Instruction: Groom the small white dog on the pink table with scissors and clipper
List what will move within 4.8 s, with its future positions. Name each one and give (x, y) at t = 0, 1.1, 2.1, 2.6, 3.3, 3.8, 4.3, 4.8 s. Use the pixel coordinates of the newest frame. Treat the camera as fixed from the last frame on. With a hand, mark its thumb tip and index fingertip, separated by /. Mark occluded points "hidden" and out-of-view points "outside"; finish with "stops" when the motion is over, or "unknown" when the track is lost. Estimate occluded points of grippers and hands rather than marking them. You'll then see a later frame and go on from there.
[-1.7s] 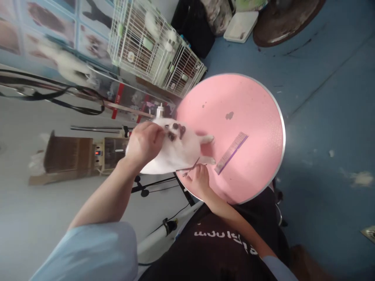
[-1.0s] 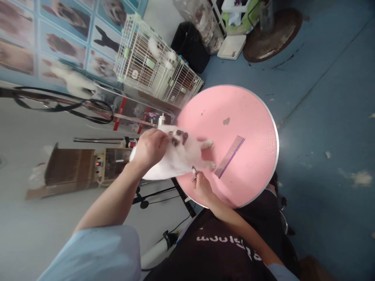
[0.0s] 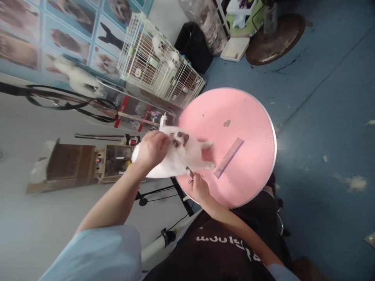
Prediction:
metal grooming scissors: (190, 174) (190, 176) (199, 171) (200, 171) (204, 126) (195, 134) (185, 124) (171, 119)
small fluffy white dog: (174, 156) (180, 151) (178, 149) (177, 150) (157, 146) (157, 151) (164, 153) (163, 151)
left hand: (167, 139)/(166, 144) (158, 147)/(157, 150) (156, 150)/(155, 155) (156, 153)/(155, 155) (174, 146)/(178, 148) (175, 154)/(180, 149) (188, 144)/(193, 144) (181, 139)/(181, 139)
right hand: (192, 181)/(190, 177) (181, 187)/(184, 181) (195, 179)/(195, 177) (198, 184)/(198, 181) (194, 139)/(195, 143) (189, 149)/(193, 146) (186, 140)/(187, 136) (178, 130)/(181, 127)

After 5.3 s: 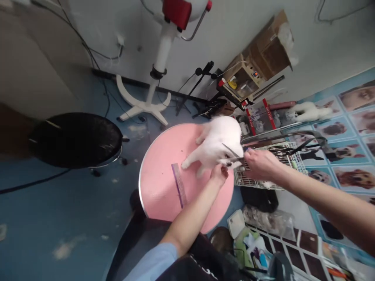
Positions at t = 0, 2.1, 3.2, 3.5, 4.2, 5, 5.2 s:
metal grooming scissors: (236, 156) (228, 134) (222, 135) (216, 136) (214, 137) (208, 141) (207, 141)
left hand: (226, 163)/(224, 163) (231, 160)/(228, 163) (232, 158)/(229, 162) (232, 158)/(229, 162) (235, 162)/(230, 167) (234, 167)/(230, 169) (233, 168)/(229, 169)
right hand: (250, 167)/(247, 163) (241, 135)/(242, 134) (233, 136)/(234, 134) (228, 136)/(228, 134) (224, 137)/(226, 134) (218, 140)/(219, 139) (217, 141)/(218, 140)

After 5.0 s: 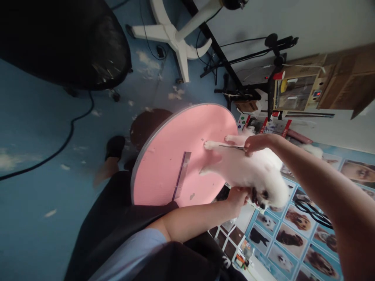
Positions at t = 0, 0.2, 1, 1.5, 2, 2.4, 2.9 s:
metal grooming scissors: (237, 148) (236, 146) (233, 145) (231, 145) (241, 147) (250, 150) (253, 151)
right hand: (250, 156)/(251, 155) (248, 156)/(249, 155) (243, 154)/(243, 154) (242, 155)/(242, 154) unknown

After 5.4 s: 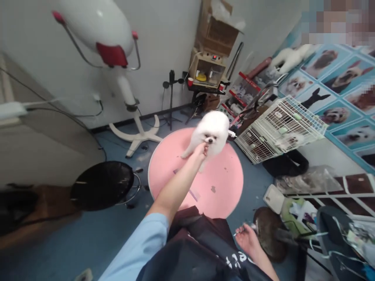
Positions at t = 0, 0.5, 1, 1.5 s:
metal grooming scissors: (239, 232) (215, 181) (209, 162) (209, 161)
right hand: (242, 219)/(244, 222) (207, 188)/(210, 186) (204, 164)/(206, 163) (204, 166)/(206, 162)

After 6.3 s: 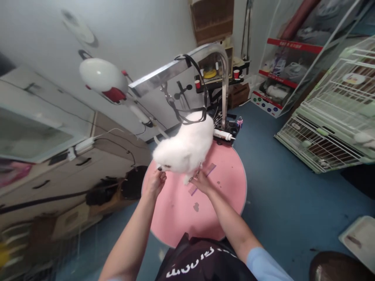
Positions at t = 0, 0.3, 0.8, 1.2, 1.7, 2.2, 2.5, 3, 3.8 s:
metal grooming scissors: (196, 173) (199, 167) (198, 167) (200, 168) (196, 169) (201, 161) (205, 155) (207, 151) (204, 150)
small fluffy white dog: (187, 148) (186, 147) (185, 146) (182, 149) stops
left hand: (167, 169)/(159, 170) (166, 167)/(158, 172) (163, 168)/(157, 169) (159, 171)/(153, 173) stops
right hand: (192, 180)/(195, 173) (198, 175)/(199, 169) (201, 172)/(201, 168) (202, 173)/(201, 170) (200, 176)/(198, 173) (203, 169)/(201, 166) (208, 161)/(206, 157) (212, 157)/(209, 152) (211, 161)/(209, 158)

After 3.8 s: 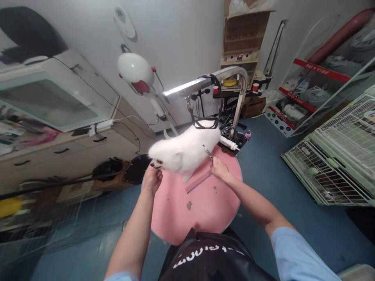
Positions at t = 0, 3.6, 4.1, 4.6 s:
metal grooming scissors: (209, 154) (207, 155) (205, 157) (200, 163)
left hand: (162, 165)/(158, 166) (159, 167)/(152, 169) stops
right hand: (213, 165)/(212, 163) (204, 166)/(204, 159) (205, 166)/(204, 161) (200, 169)/(201, 163)

